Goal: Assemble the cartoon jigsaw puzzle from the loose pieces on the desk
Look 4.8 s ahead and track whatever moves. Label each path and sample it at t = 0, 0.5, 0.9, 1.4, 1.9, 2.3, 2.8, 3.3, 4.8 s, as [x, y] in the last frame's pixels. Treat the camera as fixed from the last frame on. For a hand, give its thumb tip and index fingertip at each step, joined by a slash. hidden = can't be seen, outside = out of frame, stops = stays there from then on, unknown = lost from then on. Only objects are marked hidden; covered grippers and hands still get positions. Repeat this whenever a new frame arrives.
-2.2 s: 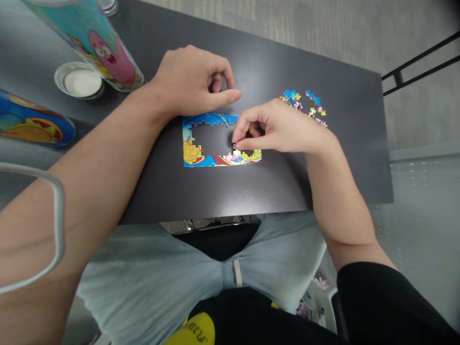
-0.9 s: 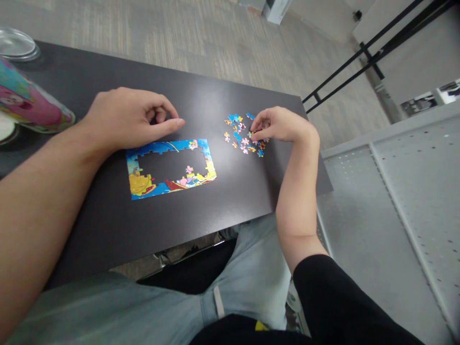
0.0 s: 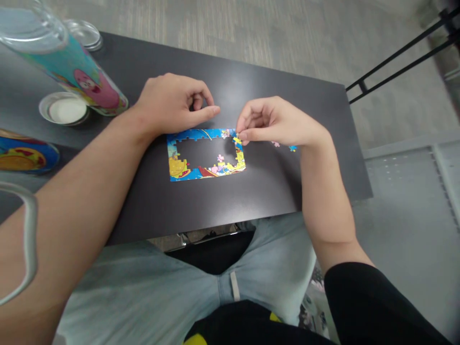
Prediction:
yellow puzzle piece: [237, 140] [231, 149] [231, 152] [231, 158] [228, 162] stops
yellow and white puzzle piece: hidden hidden hidden hidden hidden hidden hidden [286, 123] [231, 158]
right hand: [232, 147]/[241, 133] [228, 159]/[233, 145] [230, 162]/[232, 149] [233, 166]/[233, 158] [229, 170]/[233, 161] [226, 171]/[232, 159] [279, 112]/[286, 108] [285, 128]/[288, 124] [230, 164]/[233, 159]

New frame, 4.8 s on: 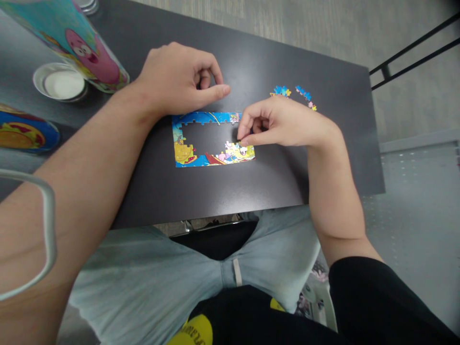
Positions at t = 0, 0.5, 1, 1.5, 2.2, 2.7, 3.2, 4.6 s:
yellow and pink puzzle piece: hidden hidden hidden hidden [295, 96] [238, 131] [236, 138] [233, 136]
right hand: [238, 151]/[242, 146] [237, 158]/[244, 145] [239, 151]/[243, 141] [313, 85]/[320, 82] [287, 105]/[297, 95] [231, 136]/[239, 123] [228, 143]/[239, 126] [284, 70]/[292, 74]

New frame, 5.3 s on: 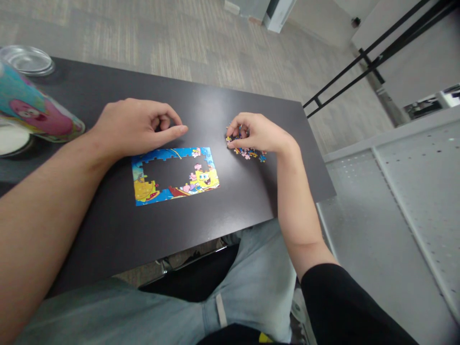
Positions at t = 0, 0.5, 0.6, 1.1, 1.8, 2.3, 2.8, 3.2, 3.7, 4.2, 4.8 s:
pink and white puzzle piece: hidden hidden hidden [242, 133] [244, 132] [246, 131] [249, 134] [248, 136] [247, 135] [251, 138] [252, 139]
right hand: [224, 154]/[229, 139] [257, 130]/[256, 126] [256, 128]/[253, 124] [256, 119]/[253, 121] [249, 138]/[248, 134] [250, 137]/[246, 133] [250, 141]/[251, 134] [250, 143]/[251, 136] [249, 143]/[248, 137] [253, 142]/[253, 139] [256, 144]/[255, 143]

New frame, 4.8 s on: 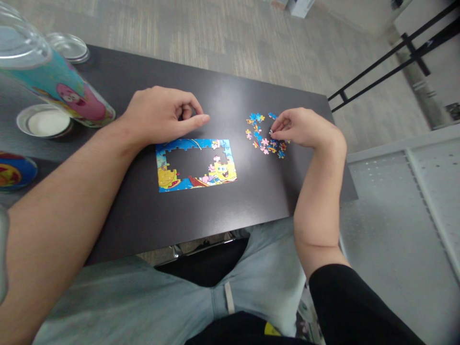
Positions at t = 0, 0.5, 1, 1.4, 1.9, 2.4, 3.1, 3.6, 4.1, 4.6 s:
pink and white puzzle piece: [271, 132] [273, 134] [227, 142] [214, 147] [212, 153] [213, 150] stops
yellow and blue puzzle piece: hidden hidden hidden hidden hidden hidden hidden [253, 121] [259, 118] [265, 120]
left hand: [209, 119]/[199, 119] [207, 119]/[201, 118] [209, 122]/[204, 120] [213, 124]/[205, 120] [210, 121]/[204, 118] [212, 121]/[206, 118] [207, 122]/[205, 118] [210, 131]/[206, 125] stops
right hand: [275, 138]/[275, 136] [280, 138]/[276, 135] [222, 149]/[230, 142] [211, 157]/[216, 147] [209, 160]/[212, 150] [209, 162]/[209, 144] [207, 153]/[210, 136] [277, 82]/[275, 88] [256, 125]/[261, 120] [266, 124]/[272, 116]

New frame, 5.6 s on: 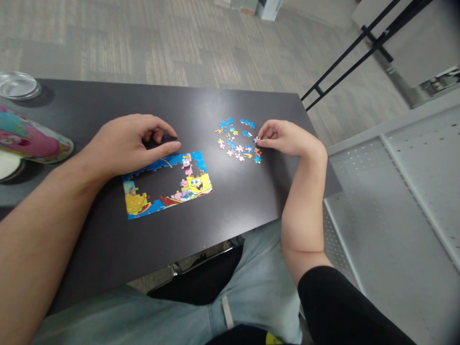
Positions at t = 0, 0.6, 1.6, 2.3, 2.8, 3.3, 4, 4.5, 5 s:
blue and orange puzzle piece: [258, 151] [258, 151] [258, 149] [221, 150] [190, 171] [196, 174] stops
left hand: [183, 146]/[173, 140] [176, 146]/[174, 141] [175, 145]/[174, 141] [181, 147]/[178, 143] [184, 149]/[179, 141] [181, 148]/[182, 143] [181, 148]/[180, 142] [180, 148]/[175, 143] [180, 148]/[175, 142]

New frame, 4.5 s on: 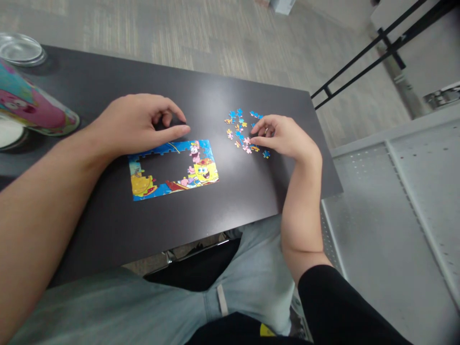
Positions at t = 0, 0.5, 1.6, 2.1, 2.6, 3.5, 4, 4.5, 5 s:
pink patterned puzzle piece: [247, 141] [246, 141] [216, 161] [183, 165] [189, 165] [186, 170] [184, 171] [184, 170] [181, 169]
right hand: [250, 144]/[252, 139] [247, 152]/[249, 150] [216, 168]/[216, 160] [183, 175]/[188, 165] [185, 172]/[192, 160] [187, 176]/[196, 169] [180, 181]/[196, 170] [180, 180]/[189, 168] [179, 184]/[174, 174]

